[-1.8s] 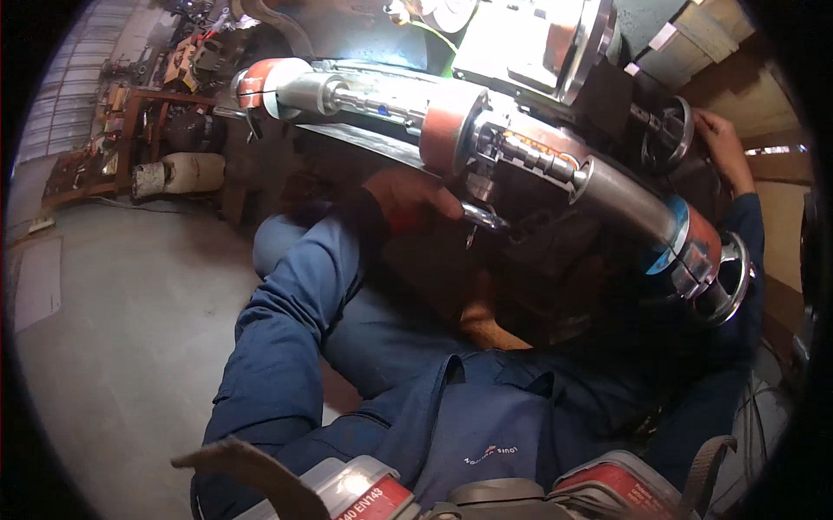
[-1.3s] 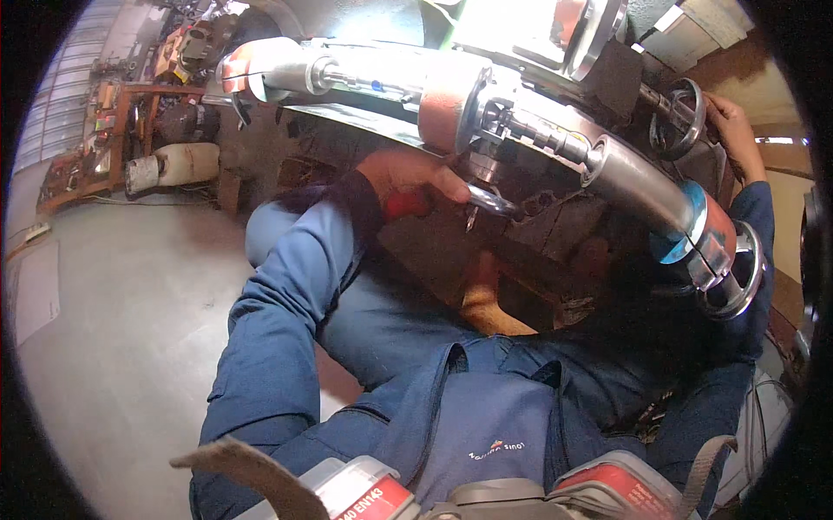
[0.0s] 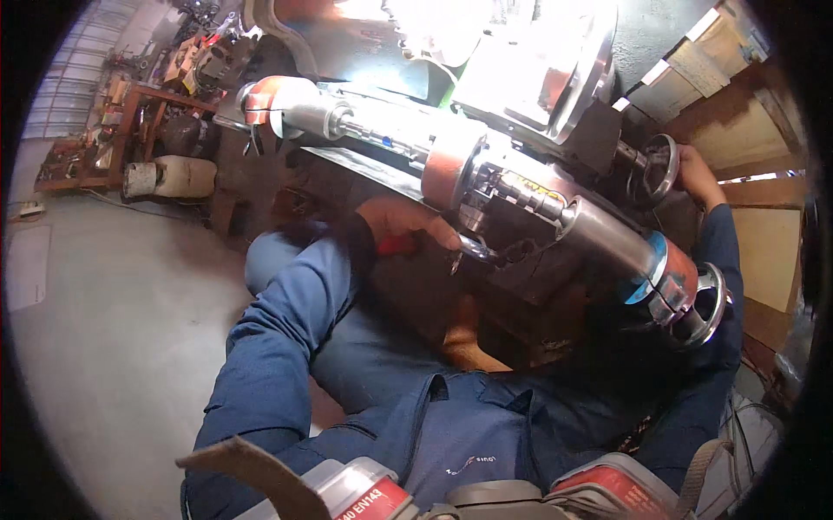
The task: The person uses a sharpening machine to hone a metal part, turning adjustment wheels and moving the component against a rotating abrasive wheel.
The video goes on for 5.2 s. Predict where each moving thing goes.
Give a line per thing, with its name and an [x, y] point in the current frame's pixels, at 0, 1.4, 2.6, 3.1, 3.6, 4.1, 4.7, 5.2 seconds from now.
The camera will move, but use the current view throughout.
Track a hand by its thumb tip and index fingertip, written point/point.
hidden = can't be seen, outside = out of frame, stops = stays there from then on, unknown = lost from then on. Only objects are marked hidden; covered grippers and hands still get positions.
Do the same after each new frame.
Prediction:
left hand: [453, 245]/[460, 225] [460, 242]/[463, 230] [459, 244]/[468, 234] [464, 246]/[469, 241] [447, 255]/[473, 240] [465, 245]/[469, 260] [464, 245]/[469, 253] [461, 245]/[469, 247]
right hand: [665, 156]/[657, 157] [652, 194]/[647, 174] [671, 208]/[669, 211] [646, 202]/[639, 195] [662, 166]/[653, 157] [684, 169]/[676, 169] [654, 214]/[644, 191] [651, 189]/[644, 169]

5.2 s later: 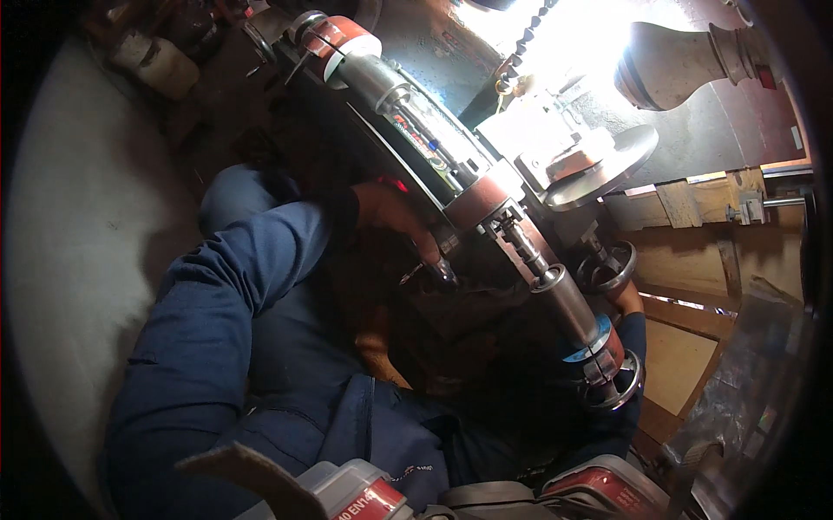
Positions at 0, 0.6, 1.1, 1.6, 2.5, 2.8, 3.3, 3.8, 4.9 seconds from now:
chrome handwheel with crank handle: [439, 265] [439, 265] [442, 266] [440, 266] [440, 266] [438, 257] [442, 265] [425, 251] [423, 249]
left hand: [442, 262]/[442, 266] [433, 258]/[433, 260] [438, 260]/[441, 257] [438, 257]/[438, 257] [438, 263]/[434, 262] [447, 244]/[431, 234] [445, 281]/[432, 218] [406, 263]/[412, 271] [427, 298]/[424, 296]
right hand: [595, 279]/[595, 261] [632, 265]/[625, 260] [612, 294]/[609, 300] [591, 288]/[587, 272] [626, 262]/[624, 255] [618, 292]/[613, 292] [615, 261]/[614, 250] [612, 284]/[609, 281] [606, 277]/[608, 264]

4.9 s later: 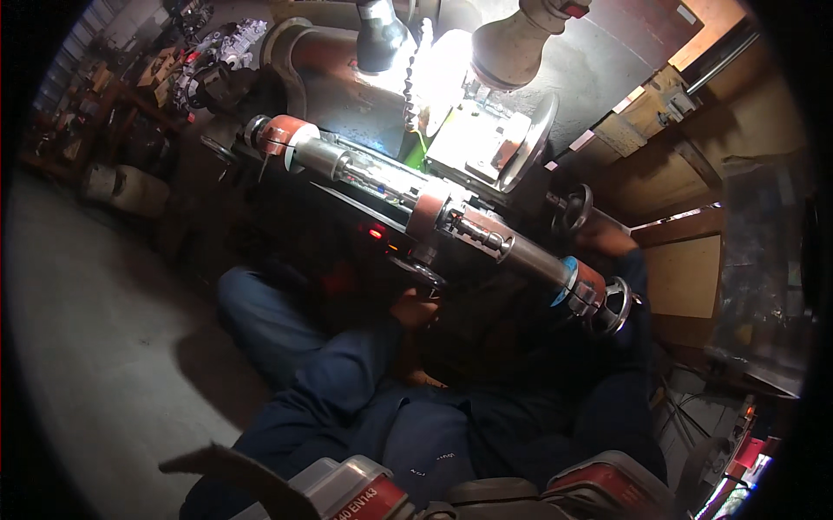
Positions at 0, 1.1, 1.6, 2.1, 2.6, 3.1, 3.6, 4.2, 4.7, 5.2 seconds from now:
white rag: hidden [582, 459] [624, 488] [618, 373] [559, 170] [542, 154] [543, 154] [542, 154] [550, 142] hidden
large steel disc: [530, 142] [530, 142] [530, 142] [530, 142] [552, 132] [547, 128] [549, 130] [548, 125] [556, 124] [538, 144]
left hand: [438, 308]/[436, 307] [467, 398]/[482, 373] [487, 399]/[501, 378] [611, 386]/[642, 355] [537, 146]/[543, 149] [551, 159]/[537, 149] [550, 160]/[538, 145] [548, 161]/[538, 147] [558, 149]/[547, 133] [542, 422]/[598, 372]
right hand: [585, 227]/[583, 215] [585, 467]/[588, 469] [609, 498]/[613, 499] [634, 369]/[635, 354] [570, 129]/[552, 148] [550, 146]/[541, 133] [544, 157]/[539, 137] [540, 161]/[539, 131] [555, 176]/[560, 141] [655, 386]/[667, 374]

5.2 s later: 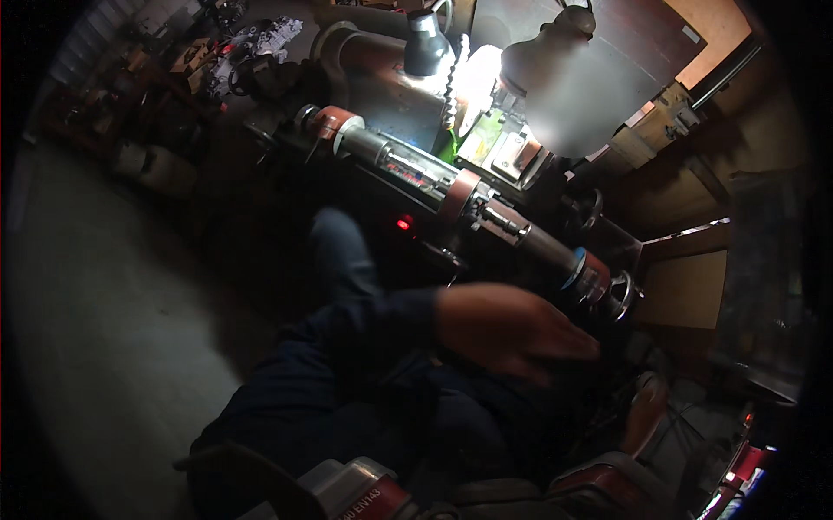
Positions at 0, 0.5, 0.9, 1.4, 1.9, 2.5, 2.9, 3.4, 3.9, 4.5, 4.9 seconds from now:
steel and orange cradle holding a camshaft: [458, 198] [468, 198] [465, 196] [503, 215] [469, 213] [461, 209] [467, 201] stops
segmented coolant hose: [452, 84] [452, 84] [452, 84] [452, 84] [452, 84] [452, 84] [452, 84] [459, 89] [464, 91] [458, 93] [458, 106]
left hand: [547, 379]/[596, 337] [370, 118]/[363, 108] [355, 115]/[350, 110] [384, 40]/[385, 31] [469, 48]/[468, 43] [481, 49]/[481, 45] [373, 15]/[378, 25] [465, 105]/[457, 95] [467, 107]/[460, 96] [462, 108]/[444, 99] [347, 112]/[348, 104]
right hand: [654, 385]/[666, 375] [633, 308]/[646, 293] [626, 300]/[650, 301] [639, 303]/[652, 291] [630, 296]/[641, 286] [630, 298]/[641, 287] [630, 297]/[641, 284] [628, 293]/[638, 278] [628, 293]/[638, 278] [632, 297]/[645, 280] [634, 288]/[642, 276]

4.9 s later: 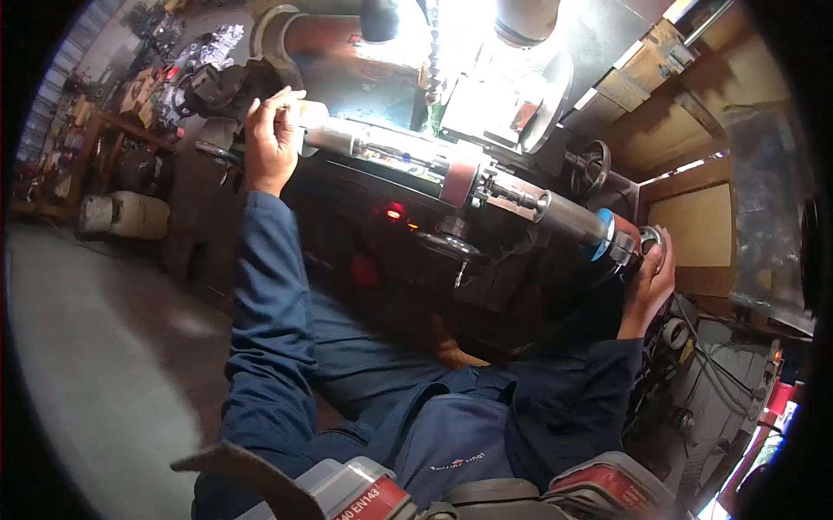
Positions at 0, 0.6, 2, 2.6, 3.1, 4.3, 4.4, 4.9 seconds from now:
steel and orange cradle holding a camshaft: [462, 174] [474, 149] [507, 138] [489, 138] [481, 144] [501, 135] [501, 139] [491, 143]
left hand: [298, 105]/[297, 95] [324, 68]/[319, 70] [342, 60]/[334, 60] [332, 60]/[326, 54] [331, 59]/[323, 63] [339, 58]/[331, 59] [349, 60]/[339, 56] [314, 51]/[318, 46]
right hand: [661, 244]/[664, 228] [683, 228]/[673, 217] [698, 220]/[676, 209] [688, 213]/[658, 197] [686, 210]/[655, 199] [682, 203]/[659, 196] [684, 209]/[661, 203] [702, 206]/[691, 197]

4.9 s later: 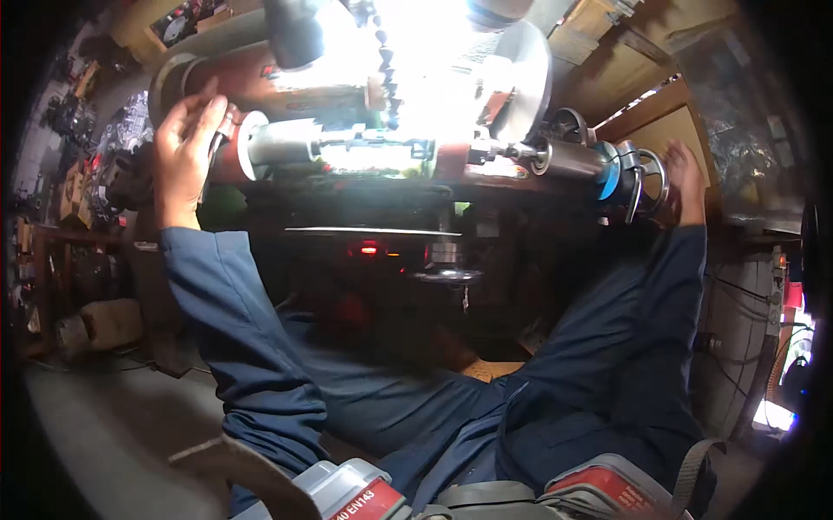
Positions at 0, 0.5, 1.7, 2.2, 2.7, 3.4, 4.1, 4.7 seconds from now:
steel and orange cradle holding a camshaft: [453, 148] [422, 150] [454, 141] [460, 142] [504, 153] [439, 142] [433, 149] [433, 149]
segmented coolant hose: [387, 68] [387, 68] [387, 68] [387, 68] [387, 68] [387, 68] [387, 68] [346, 53]
left hand: [212, 105]/[216, 96] [216, 116]/[219, 115] [129, 145]/[166, 122] [137, 143]/[174, 115] [126, 151]/[160, 121] [244, 110]/[225, 95] [307, 70]/[284, 82] [359, 93]/[328, 72]
right hand: [674, 141]/[659, 134] [584, 119]/[565, 116] [656, 152]/[630, 141] [660, 156]/[634, 143] [661, 147]/[635, 139] [462, 290]/[452, 304] [420, 304]/[419, 313] [462, 296]/[461, 318]

